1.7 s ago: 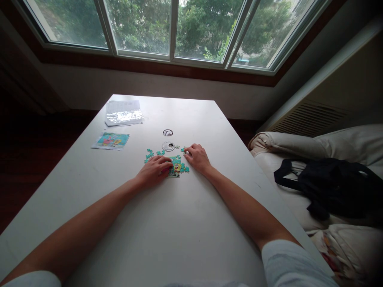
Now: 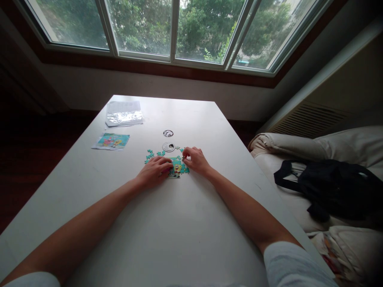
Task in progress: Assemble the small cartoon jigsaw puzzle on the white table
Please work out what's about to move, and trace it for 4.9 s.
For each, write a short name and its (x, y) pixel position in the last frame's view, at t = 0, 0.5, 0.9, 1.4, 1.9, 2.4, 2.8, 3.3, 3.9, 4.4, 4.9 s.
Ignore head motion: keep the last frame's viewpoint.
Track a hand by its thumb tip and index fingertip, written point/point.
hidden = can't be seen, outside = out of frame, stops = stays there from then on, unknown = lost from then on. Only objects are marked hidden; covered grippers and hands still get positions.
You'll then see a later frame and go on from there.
pale green puzzle piece: (185, 157) (184, 165) (183, 170) (185, 175) stops
turquoise puzzle piece: (178, 147) (178, 147) (178, 147) (178, 147) (178, 147) (178, 147) (178, 148) (183, 153) (184, 153) (184, 153) (184, 156)
right hand: (186, 159)/(184, 157) (188, 169)/(184, 167) (187, 174)/(185, 172) (187, 170)/(186, 170) (187, 171)/(186, 170) (185, 169)/(185, 169) (181, 157)/(176, 150) (184, 155)/(183, 153) (186, 154)/(182, 152) (185, 155)/(183, 152) (186, 158)/(184, 155)

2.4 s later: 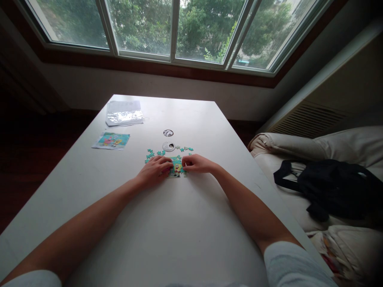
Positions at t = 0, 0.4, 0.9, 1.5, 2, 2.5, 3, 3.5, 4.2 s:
turquoise puzzle piece: (178, 147) (178, 148) (183, 152) (184, 153) (184, 153) (184, 156) (182, 166) (180, 170) hidden
right hand: (185, 169)/(185, 169) (181, 156)/(176, 149) (185, 155)/(183, 152) (187, 154)/(182, 152) (185, 155)/(183, 152) (186, 157)/(184, 155) (185, 169)/(183, 168) (185, 173)/(184, 174) (184, 170)/(184, 169)

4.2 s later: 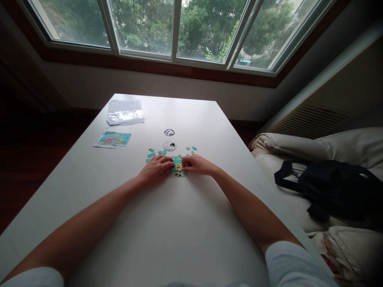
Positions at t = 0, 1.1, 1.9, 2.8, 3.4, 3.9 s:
pale green puzzle piece: (188, 147) (188, 149) (192, 153) stops
right hand: (184, 170)/(185, 169) (190, 153)/(188, 149) (191, 155)/(191, 153) (191, 159)/(191, 157) (192, 157)/(190, 156) (192, 156)/(193, 156)

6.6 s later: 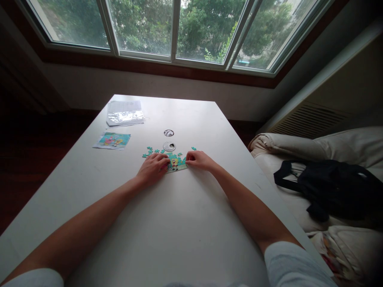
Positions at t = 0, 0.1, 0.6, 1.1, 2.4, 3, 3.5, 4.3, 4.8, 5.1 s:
pale green puzzle piece: (187, 163) (186, 163) (185, 165) (185, 167) (189, 178) (189, 178) (189, 178) (189, 178) hidden hidden
turquoise puzzle piece: (194, 148) (194, 148) (194, 148) (193, 149) (186, 157) (187, 155) (186, 154) (186, 154) hidden hidden
left hand: (167, 167)/(172, 163) (167, 166)/(172, 163) (167, 166)/(171, 162) (167, 167)/(172, 163) (155, 160)/(165, 160) (167, 170)/(172, 172) (153, 153)/(159, 154) (152, 160)/(152, 159) (154, 162)/(154, 162) (155, 164)/(156, 164)
right hand: (187, 163)/(188, 163) (186, 164)/(189, 164) (187, 165)/(189, 165) (193, 150)/(194, 153) (187, 159)/(185, 157) (187, 157)/(186, 156) (192, 151)/(190, 152) (191, 151)/(190, 152) (175, 174)/(172, 163) (177, 170)/(174, 161)

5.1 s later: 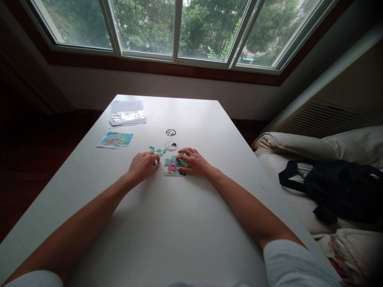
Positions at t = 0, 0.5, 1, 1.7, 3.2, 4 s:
pale green puzzle piece: (157, 162) (160, 165) (162, 166) (160, 166) (164, 169) (165, 172)
left hand: (158, 163)/(159, 163) (161, 170)/(162, 168) (162, 169)/(164, 167) (161, 169)/(162, 167) (165, 170)/(165, 169) (154, 153)/(154, 148)

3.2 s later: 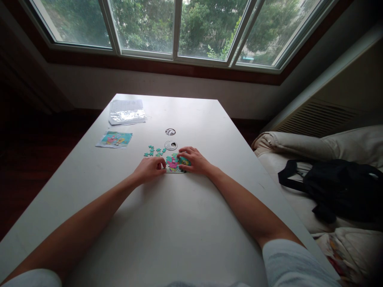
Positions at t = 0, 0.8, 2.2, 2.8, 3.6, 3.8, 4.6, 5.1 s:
turquoise puzzle piece: (151, 147) (151, 147) (144, 148) (162, 159) (165, 163) stops
left hand: (164, 170)/(165, 169) (154, 153)/(154, 147) (144, 150)/(145, 147) (164, 160)/(165, 160) (167, 164)/(168, 165) (167, 165)/(168, 165) (162, 160)/(164, 162) (157, 156)/(157, 154)

